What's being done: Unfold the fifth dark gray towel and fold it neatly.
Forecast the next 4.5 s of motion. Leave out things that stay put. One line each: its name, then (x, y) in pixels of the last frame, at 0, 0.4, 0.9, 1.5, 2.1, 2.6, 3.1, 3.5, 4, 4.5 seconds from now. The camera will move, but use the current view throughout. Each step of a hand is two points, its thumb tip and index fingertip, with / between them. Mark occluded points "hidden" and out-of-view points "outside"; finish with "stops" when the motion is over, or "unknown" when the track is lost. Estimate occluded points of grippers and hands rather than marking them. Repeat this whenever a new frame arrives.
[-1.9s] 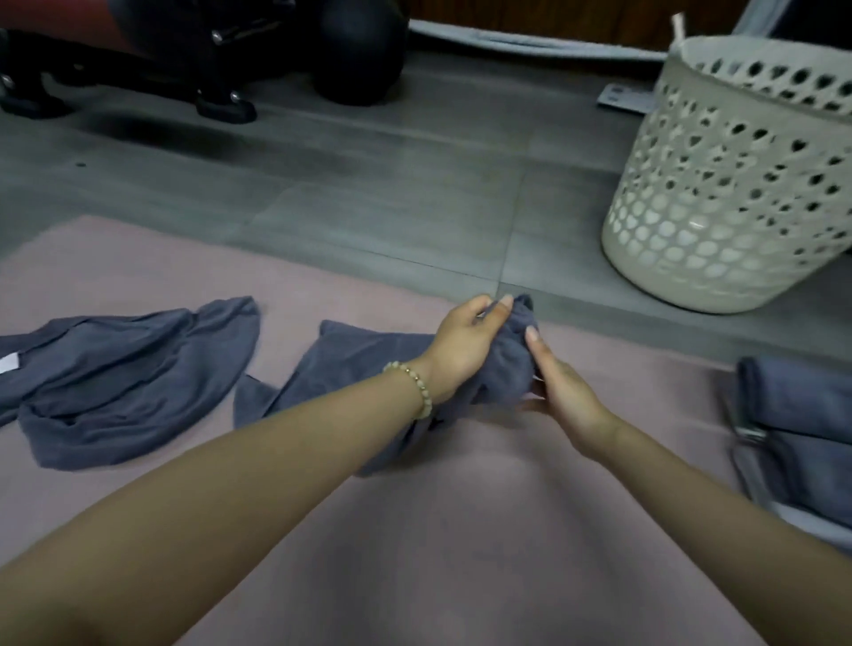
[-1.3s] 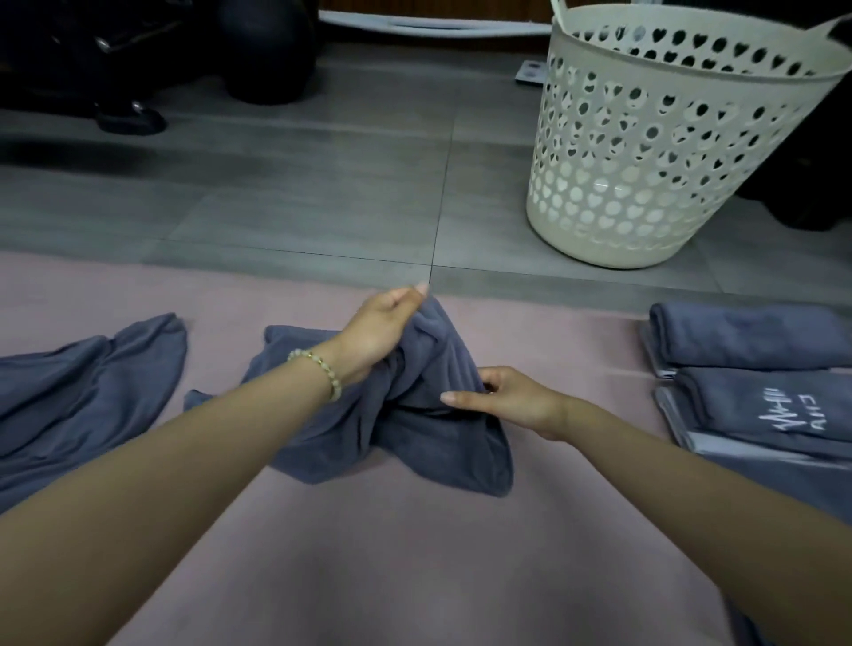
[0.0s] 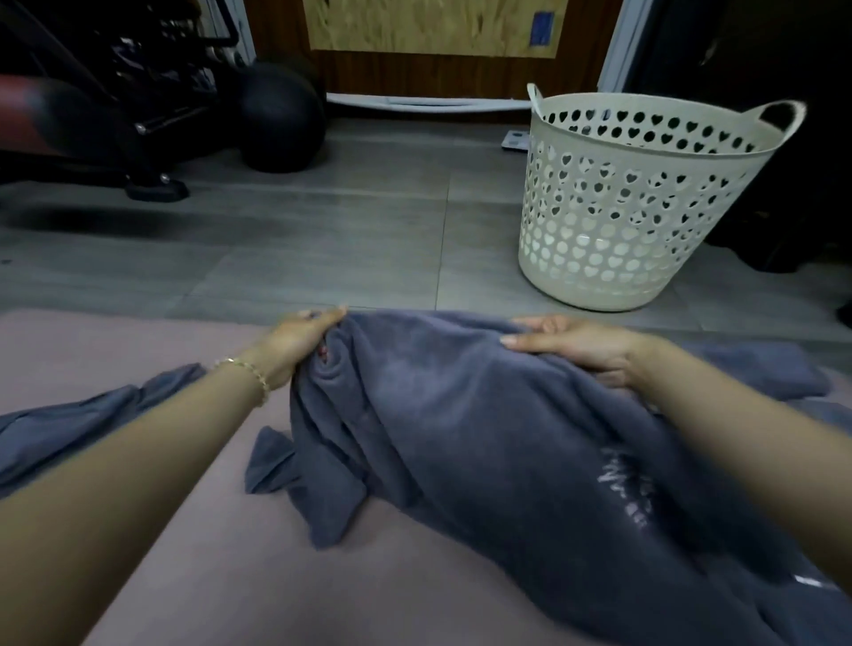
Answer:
dark gray towel: (493, 440) (477, 513) (492, 523) (717, 435) (686, 489) (702, 522) (661, 538) (630, 501) (571, 448) (550, 450)
left hand: (349, 310)/(349, 335) (476, 432)/(469, 416) (535, 461)/(506, 473) (792, 276)/(799, 294) (768, 439)/(765, 417) (760, 436)/(762, 417) (754, 469)/(749, 439) (444, 431)/(426, 402) (324, 443)/(323, 442) (343, 507)/(340, 464)
right hand: (504, 348)/(484, 350) (591, 471)/(593, 462) (592, 549)/(593, 548) outside (826, 525)/(811, 524) outside outside (599, 444)/(609, 431) (385, 436)/(394, 419) (336, 428)/(337, 444)

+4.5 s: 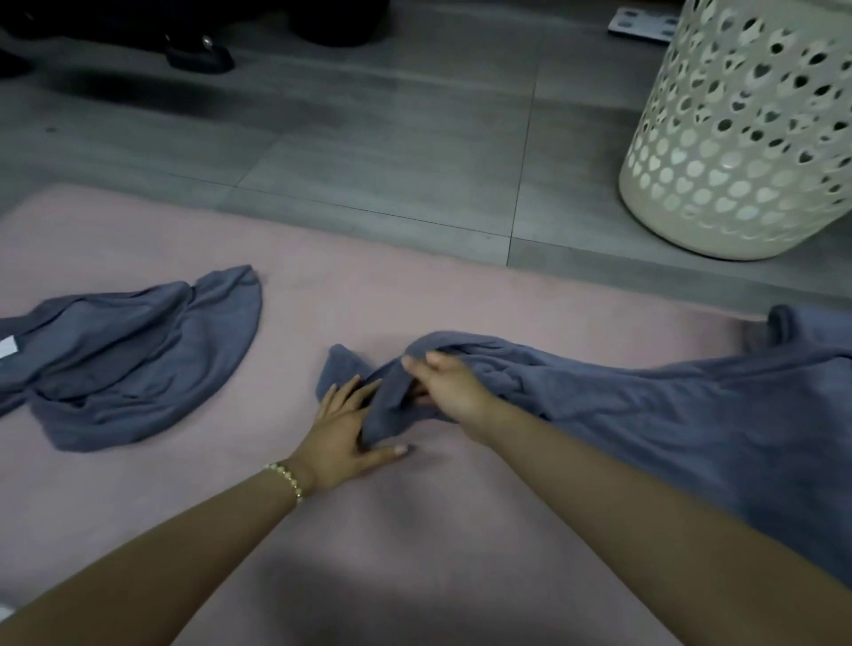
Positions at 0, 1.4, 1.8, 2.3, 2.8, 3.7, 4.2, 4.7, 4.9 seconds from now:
dark gray towel: (666, 426) (548, 407) (506, 411) (450, 426) (406, 399) (504, 427) (676, 494) (770, 518) (784, 523)
left hand: (408, 447)/(401, 397) (287, 373)/(294, 380) (229, 421)/(232, 422) (256, 372)/(253, 364) (251, 367)/(258, 361) (285, 408)/(264, 396) (547, 333)/(542, 307) (809, 497)/(776, 451) (822, 503)/(795, 458)
right hand: (404, 361)/(403, 377) (386, 440)/(399, 421) (320, 496)/(324, 490) (361, 319)/(371, 309) (380, 238)/(376, 243) (443, 374)/(444, 342) (672, 448)/(661, 404) outside outside

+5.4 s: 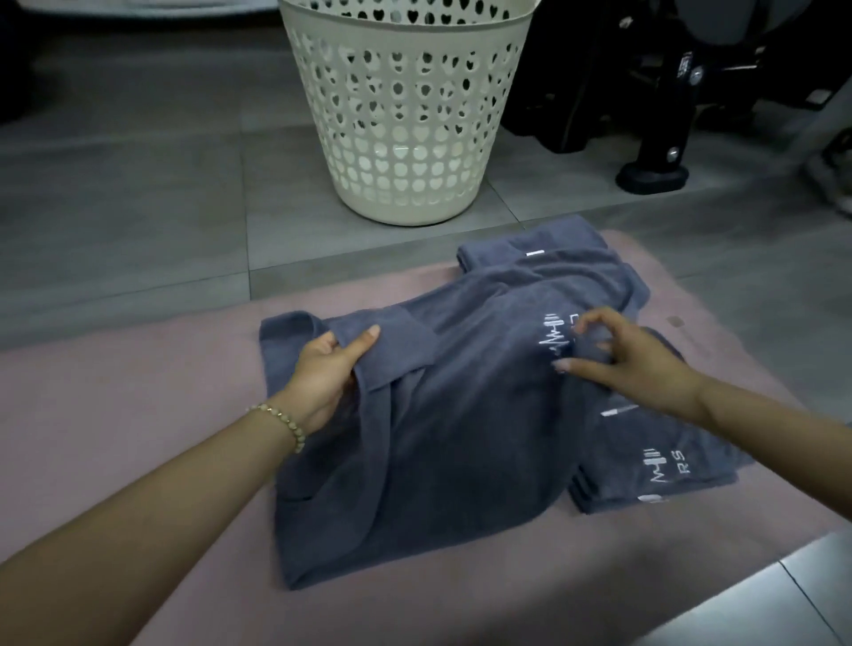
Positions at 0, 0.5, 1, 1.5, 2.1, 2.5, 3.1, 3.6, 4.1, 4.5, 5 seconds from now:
dark gray towel: (459, 413) (260, 462) (249, 469) (262, 461) (275, 451) (279, 448) (301, 425) (304, 437) (320, 442) (279, 440) (255, 445)
left hand: (376, 329)/(381, 325) (54, 325)/(126, 326) (100, 359)/(177, 347) (95, 369)/(170, 370) (37, 489)/(79, 473) (52, 445)/(106, 447) (257, 374)/(240, 390) (270, 407)/(285, 420) (284, 380)/(279, 402) (275, 353)/(274, 362) (254, 359)/(256, 364)
right hand: (558, 365)/(575, 343) (167, 464)/(180, 439) (111, 361)/(120, 378) (138, 379)/(137, 374) (307, 484)/(305, 455) (323, 439)/(329, 443) (364, 425)/(365, 421) (295, 394)/(290, 391) (339, 409)/(348, 415) (287, 368)/(287, 369) (300, 323)/(297, 329)

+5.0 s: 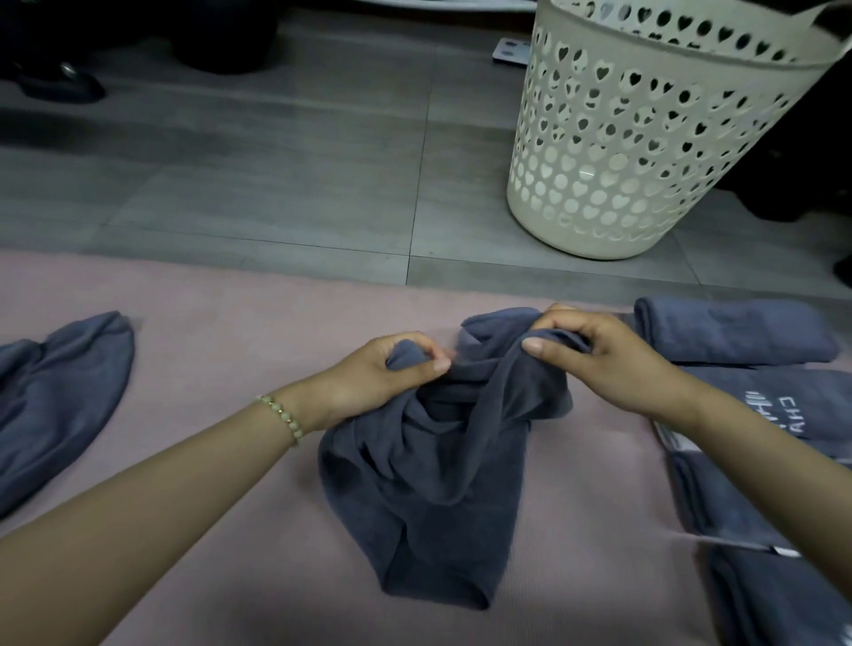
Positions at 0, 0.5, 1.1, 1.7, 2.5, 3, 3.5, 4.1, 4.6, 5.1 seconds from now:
dark gray towel: (439, 453) (452, 443) (457, 447) (448, 465) (424, 356) (437, 351) (415, 443) (443, 441) (442, 460) (443, 467)
left hand: (457, 363)/(450, 366) (461, 298)/(465, 332) (474, 315)/(467, 326) (467, 309)/(489, 352) (194, 166)/(185, 228) (110, 116)/(214, 133) (266, 312)/(253, 312) (352, 292)/(339, 255) (332, 438)/(313, 448) (318, 496)/(325, 473)
right hand: (524, 345)/(519, 351) (541, 325)/(529, 322) (554, 280)/(534, 283) (484, 314)/(487, 308) (791, 152)/(719, 186) (780, 113)/(705, 154) (599, 289)/(619, 312) (592, 280)/(592, 283) (569, 484)/(589, 463) (575, 506)/(575, 522)

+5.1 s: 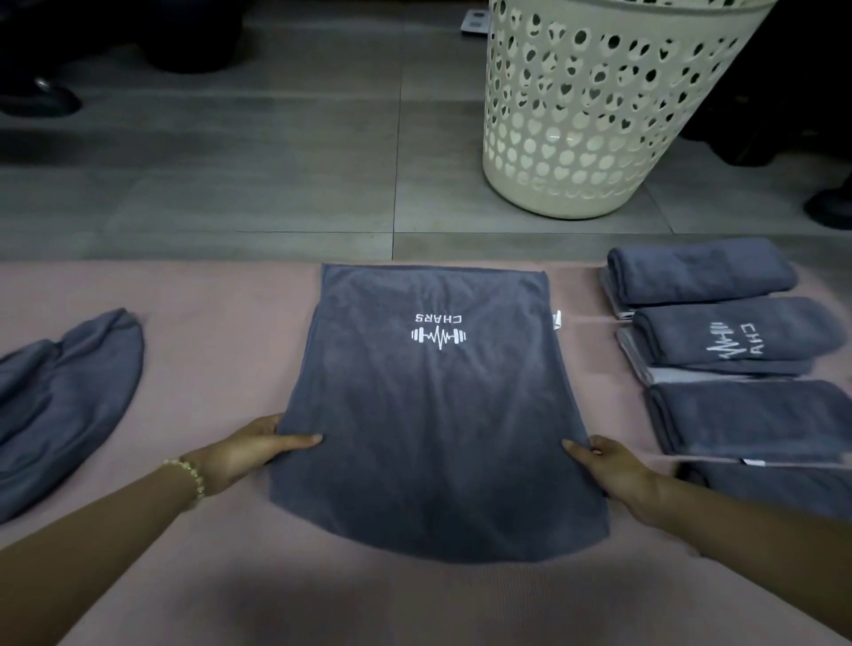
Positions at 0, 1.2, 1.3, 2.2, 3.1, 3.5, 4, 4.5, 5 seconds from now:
dark gray towel: (437, 416) (435, 418) (437, 419) (438, 346) (435, 360) (442, 442) (442, 438) (438, 409) (439, 406)
left hand: (324, 443)/(330, 431) (292, 499)/(290, 519) (294, 497)/(291, 517) (299, 350)/(303, 371) (315, 360)/(318, 367) (300, 445)/(274, 434) (310, 395)/(316, 399) (313, 334)/(316, 343) (298, 412)/(294, 429)
right hand: (560, 439)/(562, 455) (585, 530)/(607, 540) (593, 532)/(616, 545) (575, 357)/(576, 364) (549, 375)/(556, 380) (564, 460)/(577, 460) (594, 412)/(594, 426) (568, 349)/(568, 358) (565, 429)/(582, 450)

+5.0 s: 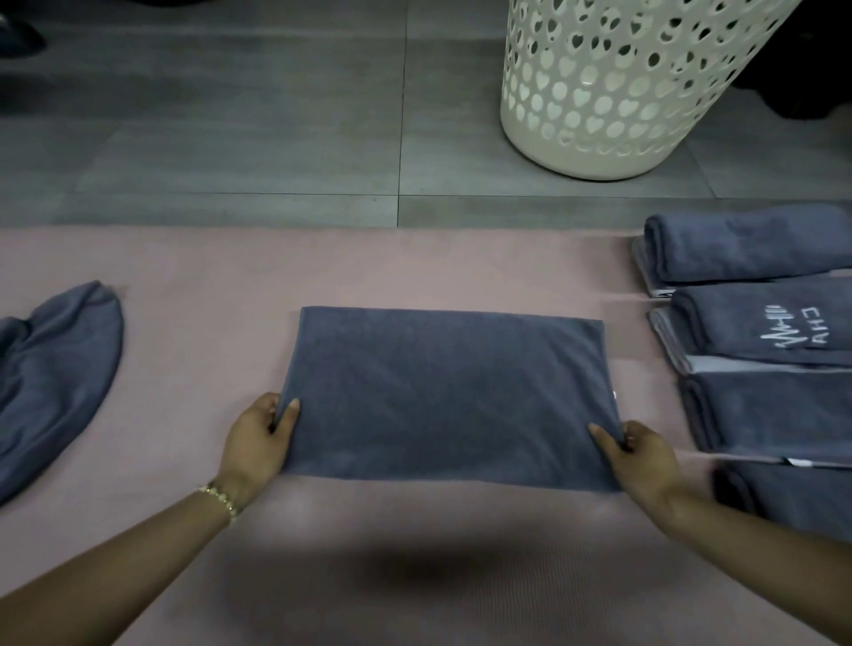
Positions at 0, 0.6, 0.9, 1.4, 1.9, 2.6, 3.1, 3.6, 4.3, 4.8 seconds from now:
dark gray towel: (450, 397) (447, 399) (448, 396) (450, 397) (503, 399) (540, 407) (536, 405) (496, 383) (394, 399) (396, 395)
left hand: (294, 401)/(289, 421) (408, 418)/(396, 387) (376, 416)/(349, 366) (353, 391)/(291, 367) (463, 342)/(450, 290) (537, 375)/(517, 324) (551, 348)/(522, 337) (491, 342)/(497, 347) (338, 402)/(320, 350) (380, 481)/(376, 419)
right hand: (591, 423)/(609, 447) (443, 420)/(444, 374) (507, 415)/(513, 375) (553, 421)/(558, 365) (552, 353)/(539, 384) (598, 374)/(602, 395) (596, 375)/(604, 395) (582, 369)/(595, 404) (470, 383)/(484, 387) (431, 482)/(416, 415)

